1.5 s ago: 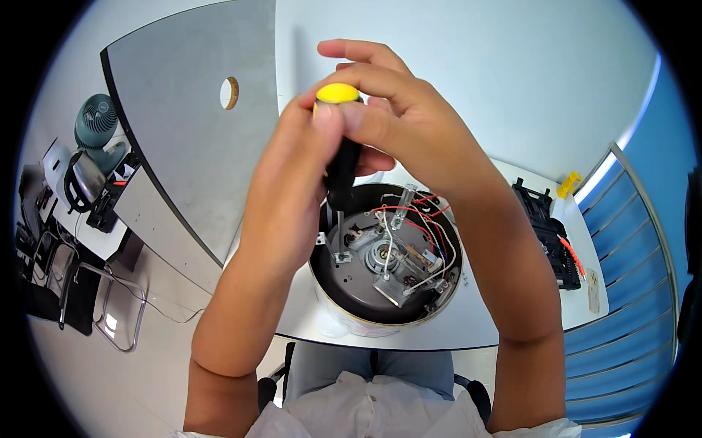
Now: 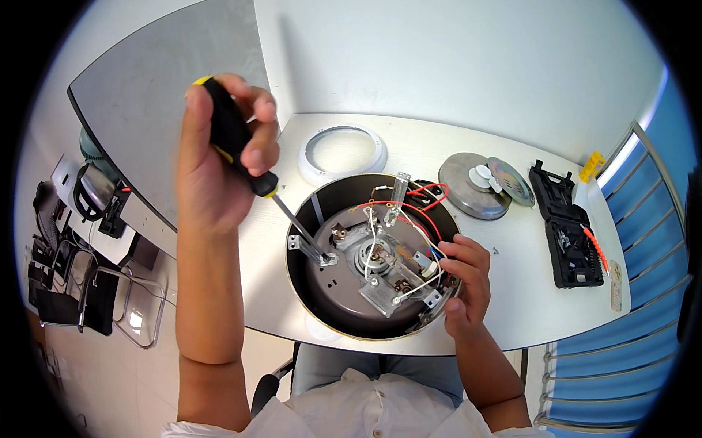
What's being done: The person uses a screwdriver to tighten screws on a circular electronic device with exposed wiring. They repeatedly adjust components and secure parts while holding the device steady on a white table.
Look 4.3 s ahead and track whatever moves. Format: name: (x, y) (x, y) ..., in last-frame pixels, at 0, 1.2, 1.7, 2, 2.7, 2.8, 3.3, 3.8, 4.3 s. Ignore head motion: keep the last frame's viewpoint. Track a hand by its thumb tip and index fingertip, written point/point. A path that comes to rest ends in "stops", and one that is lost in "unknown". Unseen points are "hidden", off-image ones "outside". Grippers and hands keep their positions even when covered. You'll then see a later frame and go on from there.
black and yellow screwdriver: (248, 162) (299, 164) (286, 157) (299, 165) (281, 154) (277, 153) (272, 148) (226, 142) hidden
round rice cooker body with exposed wiring: (373, 256) (374, 257) (373, 258) (375, 257) (375, 258) (374, 257) (375, 257) (374, 260) (392, 378)
left hand: (183, 89)/(241, 89) (226, 83)/(316, 53) (216, 73)/(294, 33) (315, 89)/(303, 81) (241, 172)/(262, 111) (234, 173)/(258, 115) (223, 174)/(252, 118) (114, 51)/(213, 12) unknown
right hand: (447, 301)/(443, 262) (448, 303)/(446, 265) (443, 301)/(441, 265) (445, 304)/(443, 266) (447, 307)/(442, 266) (446, 306)/(441, 266) (443, 304)/(442, 267) (443, 301)/(441, 268) (611, 280)/(618, 186)

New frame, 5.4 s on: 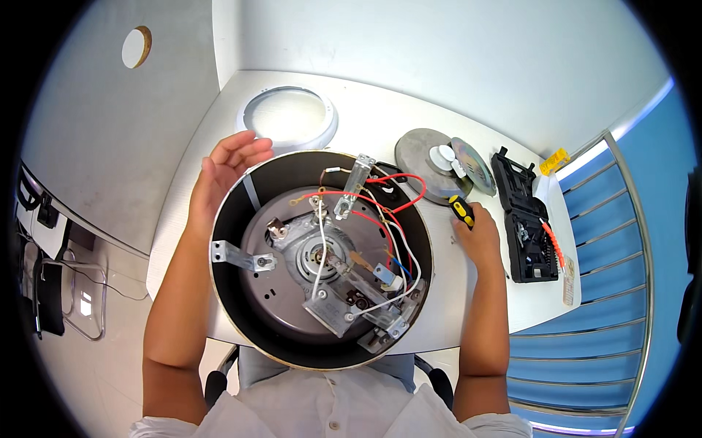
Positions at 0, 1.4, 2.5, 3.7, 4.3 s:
black and yellow screwdriver: (465, 216) (468, 218) (473, 230) stops
round rice cooker body with exposed wiring: (321, 260) (321, 263) (304, 257) (305, 259) (278, 254)
left hand: (202, 156)/(253, 134) (199, 176)/(279, 149) (260, 376)/(161, 276) (352, 364)/(327, 365) (313, 360)/(293, 355)
right hand: (457, 222)/(467, 211) (463, 229)/(466, 205) (386, 333)/(409, 239) (369, 316)/(412, 240) (352, 331)/(395, 250)

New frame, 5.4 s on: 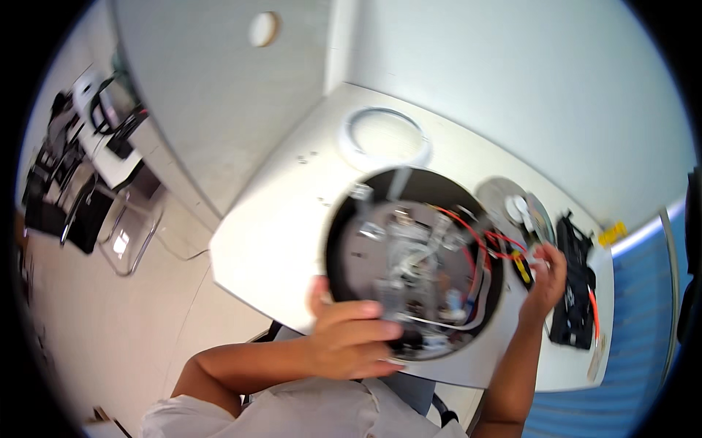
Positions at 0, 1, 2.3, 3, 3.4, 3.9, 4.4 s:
round rice cooker body with exposed wiring: (414, 263) (433, 256) (392, 247) (402, 251) stops
left hand: (398, 363)/(381, 350) (417, 344)/(402, 339) (356, 337)/(321, 309) (309, 295)/(281, 241) (321, 193)/(327, 185) (325, 201)/(329, 201) (322, 190)/(323, 191)
right hand: (541, 263)/(545, 245) (506, 261)/(509, 232) (574, 267)/(576, 246) (562, 266)/(562, 245) (560, 261)/(564, 246) (555, 257)/(559, 243) (561, 263)/(562, 248)

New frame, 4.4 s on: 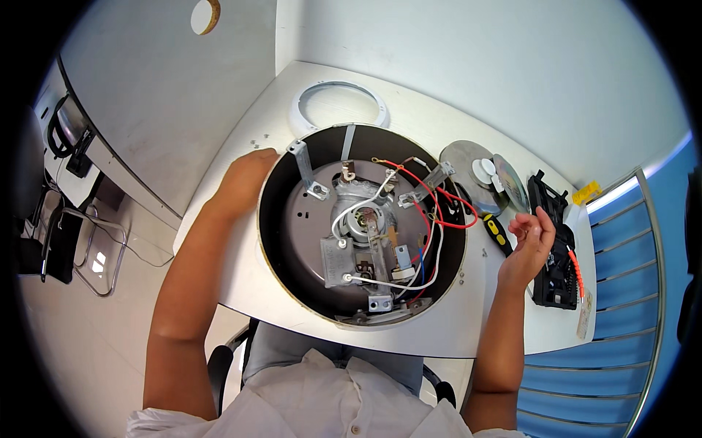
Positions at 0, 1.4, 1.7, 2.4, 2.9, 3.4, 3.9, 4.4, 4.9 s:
small silver screw: hidden (457, 170) (523, 282) hidden hidden hidden hidden hidden hidden
left hand: (276, 172)/(277, 173) (474, 157)/(444, 159) (193, 72)/(222, 49) (221, 108)/(225, 105) (225, 108)/(229, 105) (222, 107)/(226, 105) (216, 104)/(220, 98) (194, 222)/(206, 216) (193, 228)/(204, 236)
right hand: (538, 225)/(538, 210) (446, 173)/(474, 150) (494, 293)/(510, 264) (427, 308)/(441, 299) (425, 306)/(444, 301) (423, 306)/(439, 302) (429, 302)/(445, 302) (462, 309)/(446, 290) (539, 211)/(534, 200)

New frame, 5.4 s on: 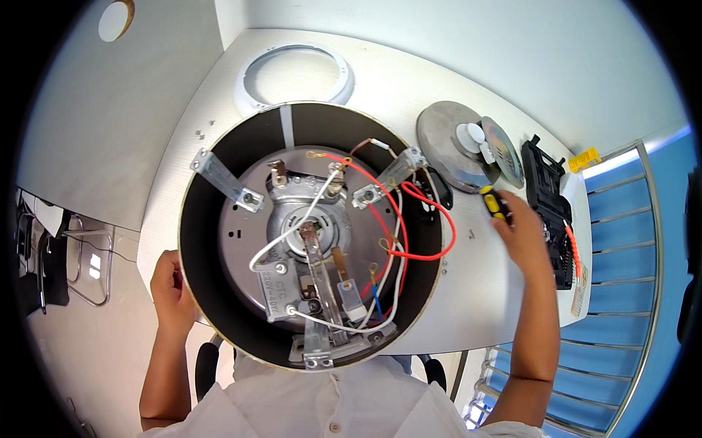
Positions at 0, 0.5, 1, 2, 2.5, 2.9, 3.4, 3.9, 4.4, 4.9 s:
black and yellow screwdriver: (499, 209) (608, 315) (544, 334) (535, 329) (567, 330) (587, 341) (604, 385) (584, 394) (572, 413) (567, 361)
small silver screw: hidden hidden hidden hidden hidden hidden (359, 393) (357, 432) (360, 435) (384, 380)
left hand: (192, 262)/(190, 259) (184, 267)/(185, 264) (177, 268)/(181, 268) (177, 269)/(180, 268) (177, 268)/(180, 270) (179, 266)/(182, 267) (287, 425)/(266, 388) (351, 422)/(355, 416) (359, 430)/(359, 420) (366, 410)/(366, 393)
right hand: (496, 222)/(501, 194) (650, 318)/(662, 222) (563, 372)/(632, 240) (567, 374)/(636, 237) (588, 376)/(656, 253) (604, 379)/(662, 272) (636, 398)/(673, 306) (612, 401)/(642, 332) (599, 425)/(637, 358) (612, 368)/(630, 313)

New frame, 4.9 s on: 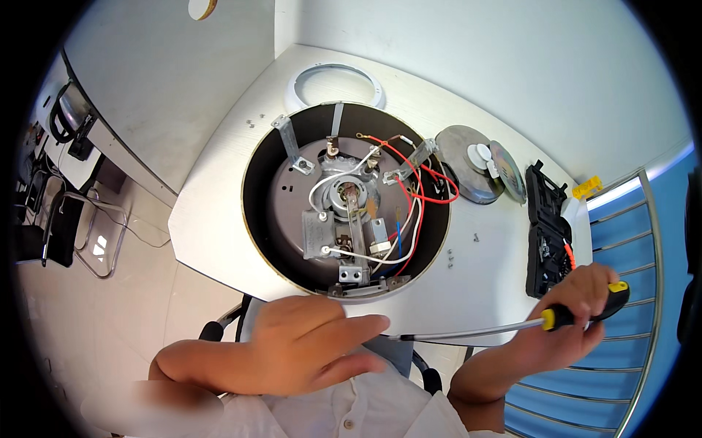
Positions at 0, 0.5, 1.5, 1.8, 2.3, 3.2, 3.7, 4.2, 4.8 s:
black and yellow screwdriver: (559, 316) (579, 257) (575, 256) (568, 251) (575, 247) (562, 262) (547, 262) (507, 230) (522, 230)
small silver screw: (393, 337) (391, 284) (401, 300) (399, 294) (406, 285) hidden hidden hidden hidden
left hand: (377, 354)/(382, 326) (319, 339)/(304, 308) (332, 304)/(309, 312) (321, 303)/(304, 306) (344, 295)/(319, 306) (359, 313)/(324, 311) (335, 298)/(330, 310) stops
right hand: (605, 322)/(614, 276) (665, 237)/(649, 186) (649, 219)/(632, 182) (643, 214)/(626, 183) (681, 200)/(632, 95) (674, 222)/(644, 109) (672, 238)/(655, 103) (651, 155)/(586, 10) (673, 144)/(605, 36)

